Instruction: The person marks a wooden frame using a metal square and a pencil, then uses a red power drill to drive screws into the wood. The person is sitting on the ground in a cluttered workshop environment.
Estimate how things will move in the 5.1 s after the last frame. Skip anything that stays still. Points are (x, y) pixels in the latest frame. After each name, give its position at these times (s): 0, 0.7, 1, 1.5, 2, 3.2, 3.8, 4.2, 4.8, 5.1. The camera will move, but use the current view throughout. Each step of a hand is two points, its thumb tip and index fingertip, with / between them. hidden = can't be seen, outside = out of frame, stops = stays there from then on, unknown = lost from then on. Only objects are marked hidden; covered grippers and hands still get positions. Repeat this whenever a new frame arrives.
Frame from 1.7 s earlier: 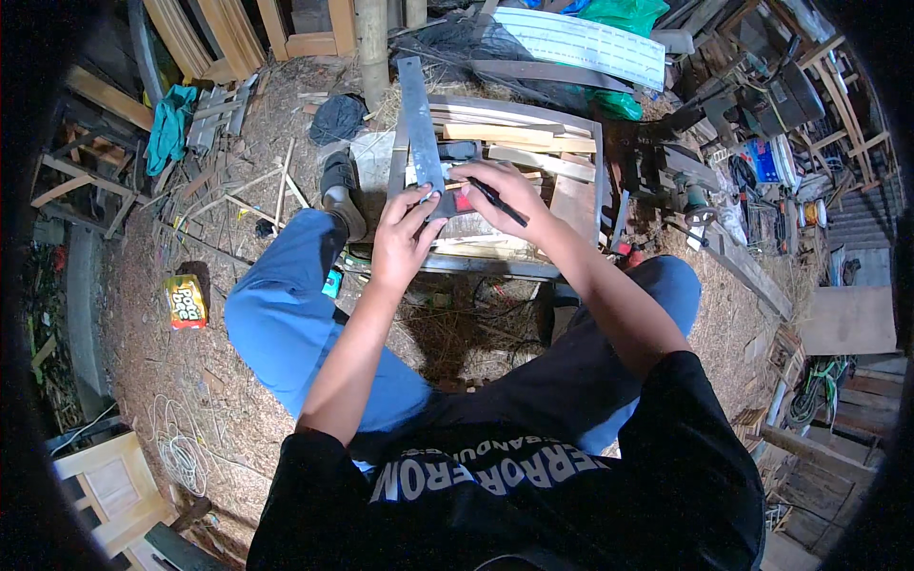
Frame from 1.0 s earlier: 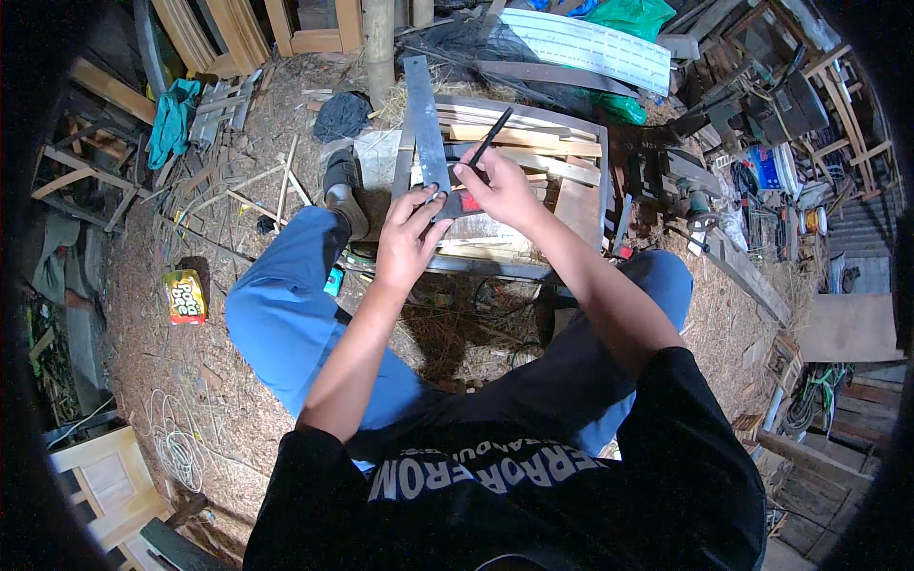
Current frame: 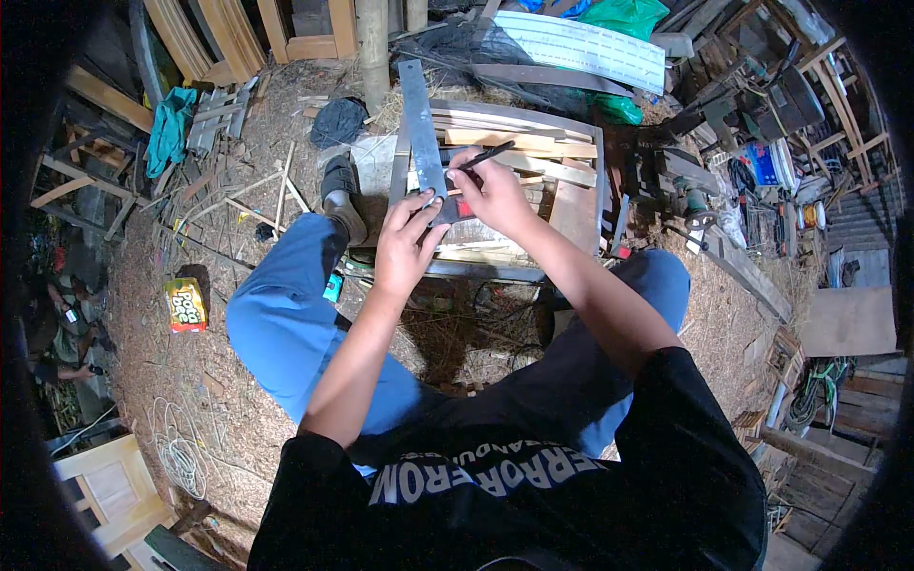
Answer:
black pencil: (481, 157) (481, 160) (484, 218) (487, 227) (482, 226) (480, 225) (480, 225) (487, 202) (479, 145) (472, 151)
right hand: (449, 174)/(454, 167) (451, 175)/(454, 172) (459, 209)/(464, 184) (466, 230)/(463, 196) (465, 227)/(460, 196) (461, 226)/(453, 195) (461, 226)/(454, 196) (455, 202)/(449, 174) (447, 175)/(449, 171) (444, 181)/(449, 174)

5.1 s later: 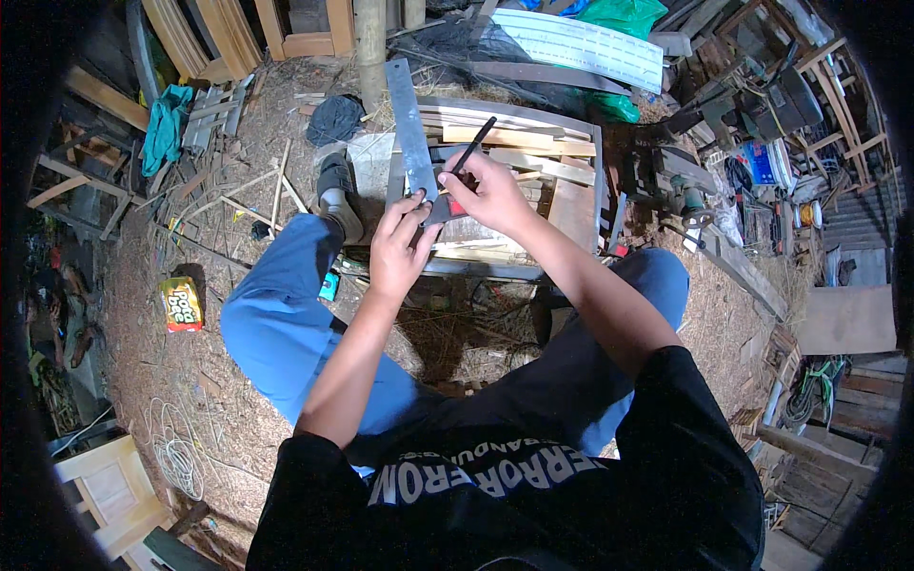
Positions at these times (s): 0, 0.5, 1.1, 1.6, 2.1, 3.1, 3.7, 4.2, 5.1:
black pencil: (471, 148) (466, 152) (470, 151) (468, 159) (491, 215) (477, 219) stops
right hand: (443, 178)/(448, 171) (441, 181)/(448, 175) (443, 179)/(448, 175) (443, 179)/(446, 174) (461, 227)/(463, 189) (456, 228)/(449, 196) stops

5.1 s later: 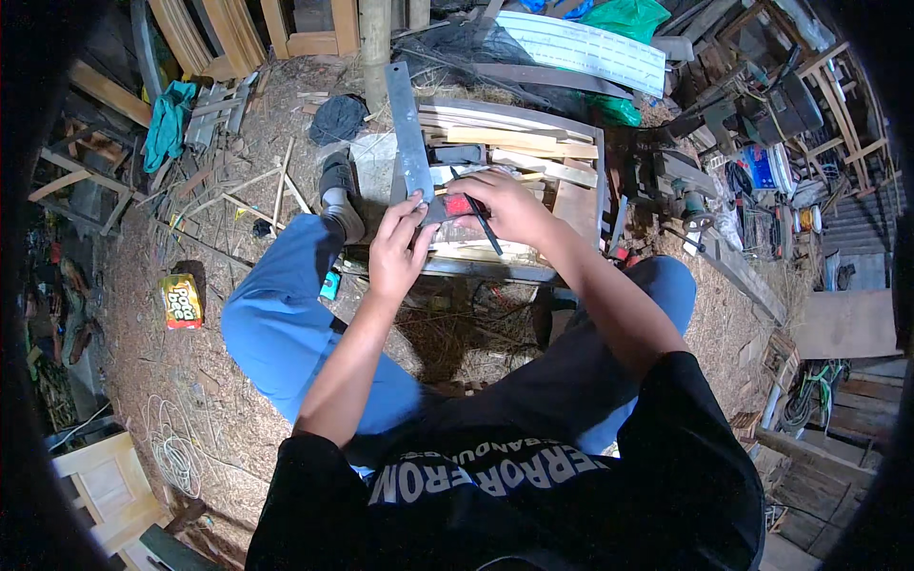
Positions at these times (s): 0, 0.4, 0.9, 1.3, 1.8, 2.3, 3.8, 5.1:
black pencil: (481, 218) (482, 209) (482, 164) (470, 148) (469, 155) (476, 157) (469, 188) (458, 152)
right hand: (457, 228)/(450, 193) (448, 201)/(440, 179) (449, 178)/(446, 174) (443, 179)/(450, 175) (442, 184)/(446, 180) (443, 177)/(444, 170) (438, 184)/(431, 172) (431, 175)/(428, 170)

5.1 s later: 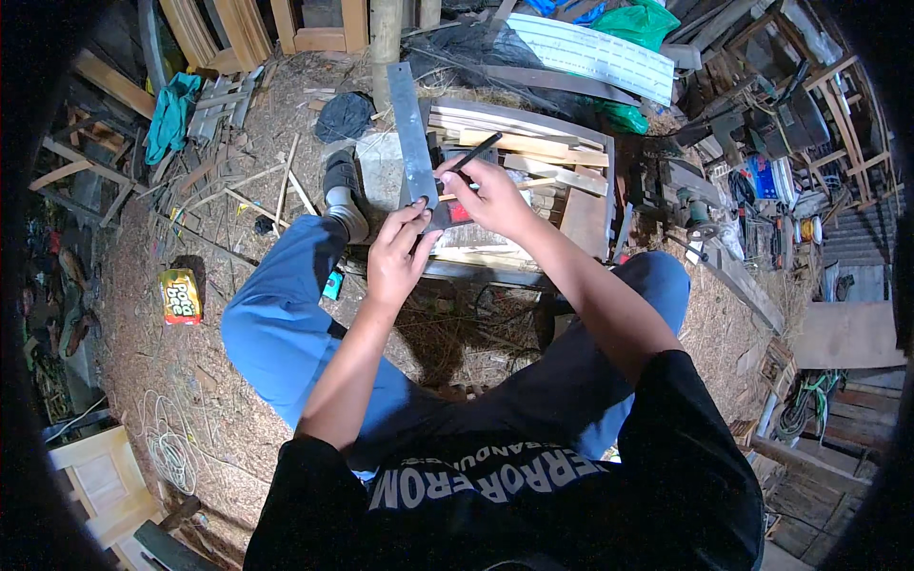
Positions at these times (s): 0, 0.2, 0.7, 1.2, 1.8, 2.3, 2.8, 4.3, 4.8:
metal try square with red-labelled handle: (416, 157) (416, 157) (417, 156) (417, 156) (417, 156) (417, 156) (415, 158) (410, 133) (524, 135)
black pencil: (471, 156) (472, 154) (468, 152) (471, 147) (467, 153) (464, 156) (471, 197) (545, 203) (643, 207)
short light wooden strip: (446, 197) (444, 197) (444, 198) (446, 197) hidden hidden (447, 196) (469, 201) (528, 213)
left hand: (435, 233)/(426, 220) (436, 233)/(427, 219) (436, 233)/(427, 217) (435, 233)/(427, 218) (434, 233)/(426, 218) (435, 234)/(427, 217) (435, 233)/(426, 216) (422, 206)/(416, 190) (520, 222)/(521, 189)
right hand: (443, 178)/(439, 172) (443, 178)/(439, 173) (442, 181)/(441, 177) (444, 183)/(444, 178) (441, 190)/(442, 185) (442, 191)/(443, 185) (446, 182)/(442, 177) (498, 187)/(495, 175) (597, 181)/(589, 176)

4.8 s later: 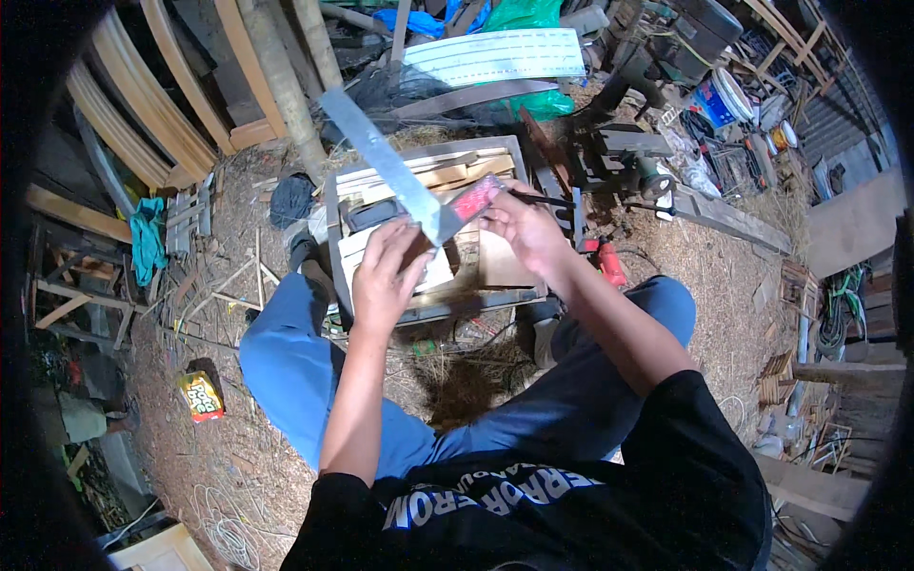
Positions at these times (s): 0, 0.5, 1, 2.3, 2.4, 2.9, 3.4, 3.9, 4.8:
metal try square with red-labelled handle: (400, 180) (467, 177) (441, 191) (435, 186) stops
black pencil: (540, 198) (577, 156) (517, 143) (477, 225) (477, 225) (477, 225) (477, 225) (477, 225) hidden
short light wooden strip: (431, 248) (417, 242) (392, 218) (413, 258) (424, 262) (501, 260) (552, 258) (553, 250) (435, 239)
red power drill: (610, 263) (610, 263) (610, 263) (610, 263) (610, 263) (610, 263) (610, 263) (647, 248) (772, 379)
left hand: (429, 259)/(415, 230) (395, 265)/(395, 246) (369, 232)/(370, 227) (396, 273)/(394, 261) (407, 274)/(406, 264) (484, 271)/(485, 258) (532, 264)/(529, 256) (537, 259)/(533, 251) (418, 255)/(411, 246)
right hand: (494, 189)/(489, 187) (542, 151)/(537, 148) (500, 141)/(495, 135) (544, 195)/(540, 175) (563, 203)/(562, 185) (624, 229)/(619, 229) (584, 276)/(579, 284) (583, 272)/(578, 274) (639, 267)/(640, 262)

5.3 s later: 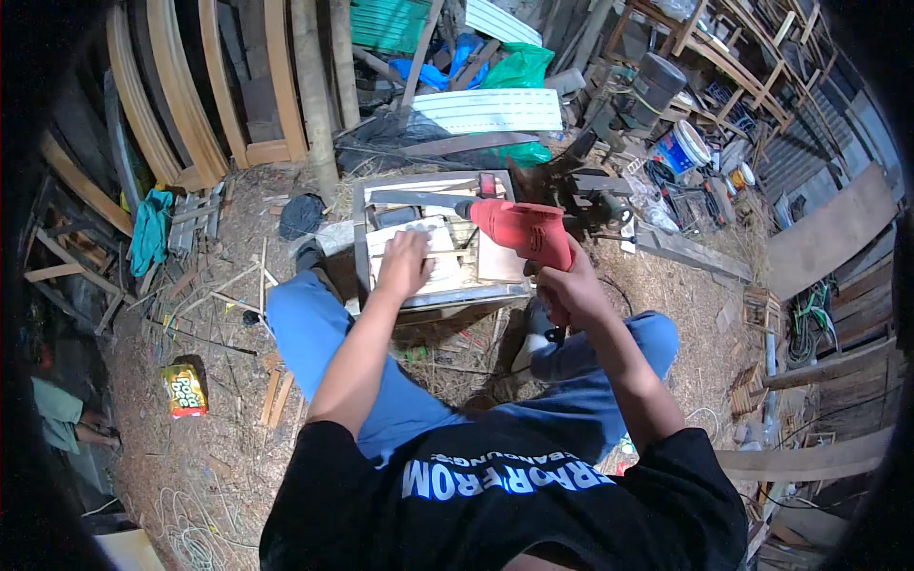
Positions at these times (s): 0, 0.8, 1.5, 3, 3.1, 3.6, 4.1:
short light wooden strip: (427, 256) (403, 264) stops
red power drill: (523, 228) (482, 190) (477, 176) (468, 180) stops
right hand: (537, 274)/(538, 239) (511, 215)/(512, 188) (503, 204)/(501, 171) (499, 208)/(496, 176) stops

